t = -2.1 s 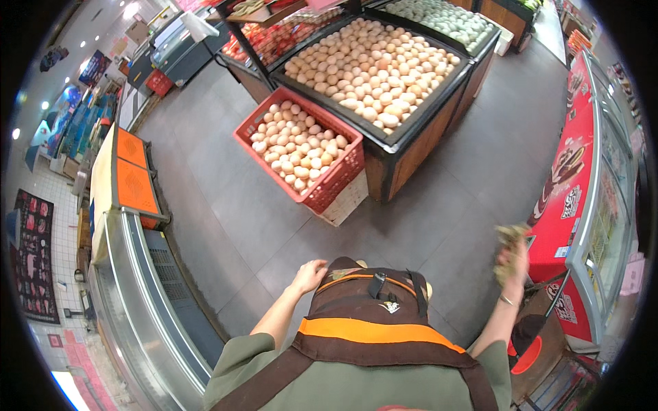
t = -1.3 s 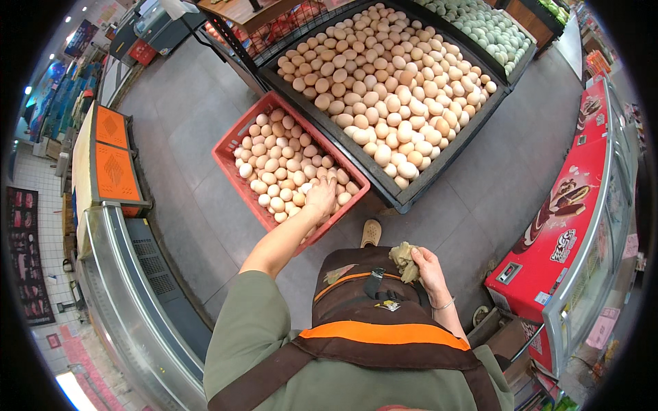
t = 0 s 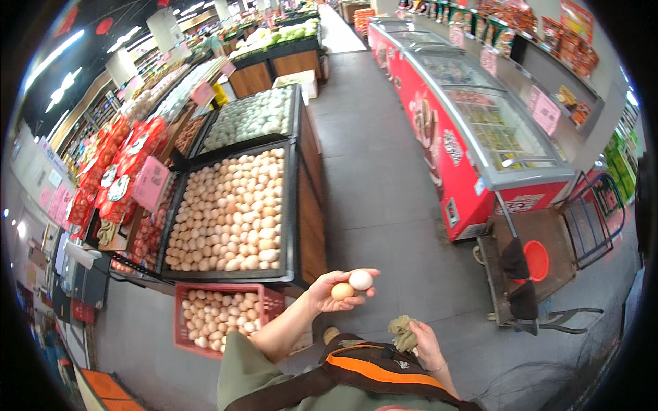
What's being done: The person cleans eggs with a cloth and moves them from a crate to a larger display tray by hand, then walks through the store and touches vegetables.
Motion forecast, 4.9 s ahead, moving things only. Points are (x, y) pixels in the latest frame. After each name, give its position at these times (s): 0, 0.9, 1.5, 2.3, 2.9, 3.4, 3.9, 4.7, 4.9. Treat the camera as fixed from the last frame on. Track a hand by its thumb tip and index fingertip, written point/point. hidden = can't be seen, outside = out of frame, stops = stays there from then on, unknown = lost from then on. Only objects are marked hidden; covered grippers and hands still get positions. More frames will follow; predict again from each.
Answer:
olive-green cloth: (403, 333) (480, 390) (480, 386) (512, 372) (486, 338) (312, 345) (274, 310) (292, 273) (289, 265)
white egg: (361, 279) (545, 253) (544, 259) (543, 267) hidden hidden hidden hidden hidden
light brown egg: (342, 291) (540, 258) (539, 263) (538, 269) hidden hidden hidden hidden hidden
left hand: (349, 275)/(379, 275) (547, 256)/(546, 255) (515, 281)/(516, 279) (550, 245)/(547, 248) (475, 335)/(483, 328) (335, 372)/(328, 352) (287, 329)/(280, 320) (236, 318)/(228, 312) (239, 317)/(233, 310)
right hand: (412, 324)/(404, 325) (489, 390)/(485, 385) (488, 389)/(481, 388) (515, 379)/(510, 376) (495, 345)/(480, 326) (325, 325)/(320, 346) (277, 308)/(270, 306) (293, 262)/(298, 262) (296, 253)/(302, 257)

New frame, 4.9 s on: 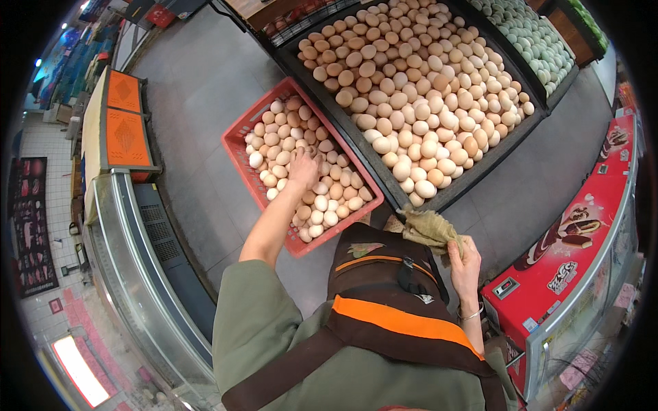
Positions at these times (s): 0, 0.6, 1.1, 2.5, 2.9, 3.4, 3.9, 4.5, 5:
olive-green cloth: (430, 230) (429, 232) (367, 189) (406, 201) (410, 197) (407, 188) (415, 190) (463, 212) (464, 237)
pale cream egg: hidden hidden hidden (390, 203) (393, 200) (397, 194) (397, 195) (381, 142) hidden
left hand: (318, 172)/(320, 158) (322, 173)/(321, 159) (369, 214)/(363, 195) (391, 213)/(385, 195) (390, 212)/(387, 194) (396, 207)/(394, 186) (393, 209)/(392, 183) (365, 133)/(391, 142) (361, 94)/(349, 87)
right hand: (450, 241)/(446, 239) (456, 235)/(438, 229) (369, 213)/(374, 197) (402, 195)/(393, 188) (410, 190)/(398, 181) (407, 189)/(399, 184) (421, 195)/(411, 182) (488, 215)/(473, 200) (481, 242)/(473, 230)

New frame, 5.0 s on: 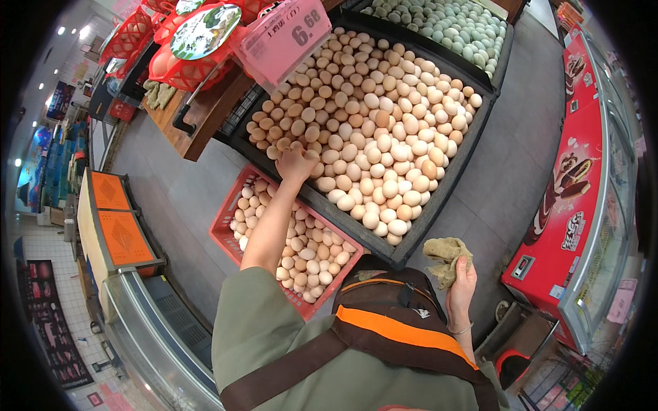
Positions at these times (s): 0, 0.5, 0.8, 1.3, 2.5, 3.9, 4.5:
olive-green cloth: (446, 258) (439, 258) (434, 263) (436, 269) (404, 254) (383, 240) (383, 243)
left hand: (316, 158)/(304, 154) (325, 158)/(302, 151) (318, 165)/(302, 161) (317, 174)/(307, 161) (338, 241)/(327, 230) (365, 245)/(366, 244) (369, 247)/(370, 246)
right hand: (464, 256)/(454, 248) (457, 254)/(447, 246) (452, 258)/(442, 250) (453, 263)/(443, 256) (424, 256)/(420, 251) (382, 253)/(376, 240) (388, 243)/(381, 238)

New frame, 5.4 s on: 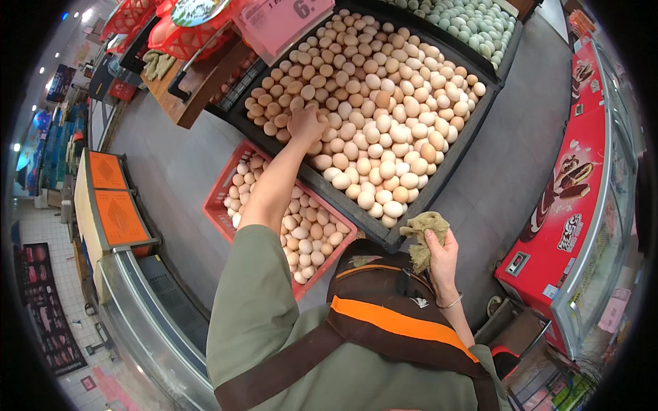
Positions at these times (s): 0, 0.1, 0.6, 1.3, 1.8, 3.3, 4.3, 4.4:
olive-green cloth: (425, 236) (424, 237) (420, 223) (399, 245) (393, 240) (347, 234) (352, 239) (355, 241)
yellowish beige egg: hidden hidden hidden hidden (322, 238) hidden (347, 251) (351, 251)
left hand: (327, 125)/(317, 116) (328, 123)/(320, 114) (330, 221)/(328, 214) (326, 251)/(326, 241) (321, 244)/(319, 234) (329, 225)/(345, 216) (327, 225)/(353, 219) (329, 226)/(354, 222)
right hand: (428, 229)/(426, 220) (431, 229)/(427, 220) (437, 227)/(429, 219) (419, 229)/(402, 226) (407, 223)/(392, 219) (347, 241)/(345, 231) stops

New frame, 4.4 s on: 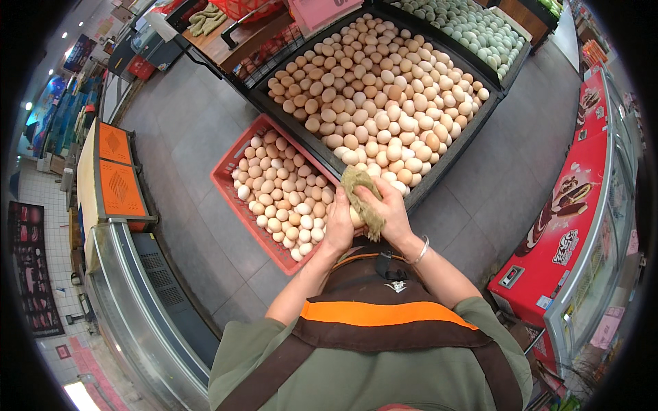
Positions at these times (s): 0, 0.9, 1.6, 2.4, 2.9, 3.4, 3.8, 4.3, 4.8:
olive-green cloth: (363, 199) (371, 186) (364, 196) (365, 203) (378, 222) (382, 229) (382, 227) (364, 210) (367, 200)
yellowish beige egg: (356, 216) (349, 206) (358, 207) (355, 206) (353, 205) (355, 211) (354, 209) (350, 200) (347, 192)
left hand: (338, 188)/(361, 189) (327, 182)/(353, 195) (337, 185)/(357, 190) (339, 186)/(352, 196) (332, 183)/(351, 192) (338, 184)/(355, 198) (337, 181)/(355, 194) (341, 185)/(357, 188) (325, 174)/(347, 180)
right hand: (356, 193)/(355, 188) (372, 203)/(376, 191) (363, 181)/(364, 185) (361, 186)/(363, 186) (366, 201)/(366, 192) (363, 208)/(364, 196) (366, 212)/(364, 195) (358, 193)/(358, 182) (356, 212)/(361, 209)

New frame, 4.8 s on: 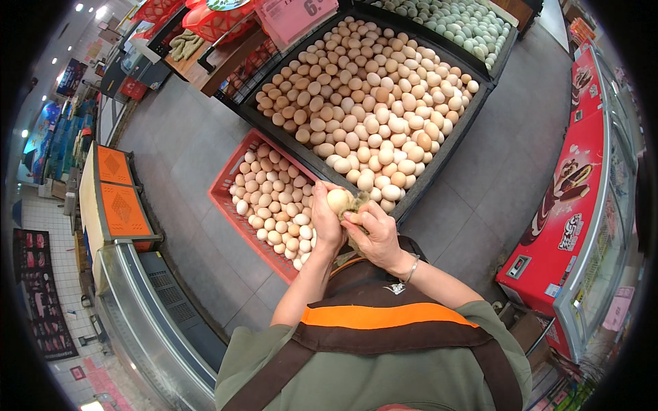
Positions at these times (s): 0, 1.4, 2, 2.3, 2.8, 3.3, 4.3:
olive-green cloth: (358, 209) (366, 193) (363, 208) (372, 202) (359, 200) (368, 205) (421, 221)
yellowish beige egg: (338, 201) (352, 198) (358, 204) (362, 207) (359, 200) (356, 194) (318, 127)
left hand: (315, 185)/(338, 189) (340, 189)/(356, 185) (346, 196)/(354, 189) (351, 203)/(358, 195) (343, 189)/(356, 187) (347, 188)/(364, 185) (328, 141)/(324, 130)
right hand: (347, 222)/(352, 218) (359, 181)/(354, 170) (358, 189)/(356, 177) (361, 182)/(358, 179) (358, 200)/(358, 178) (367, 193)/(369, 172) (427, 203)/(423, 197)

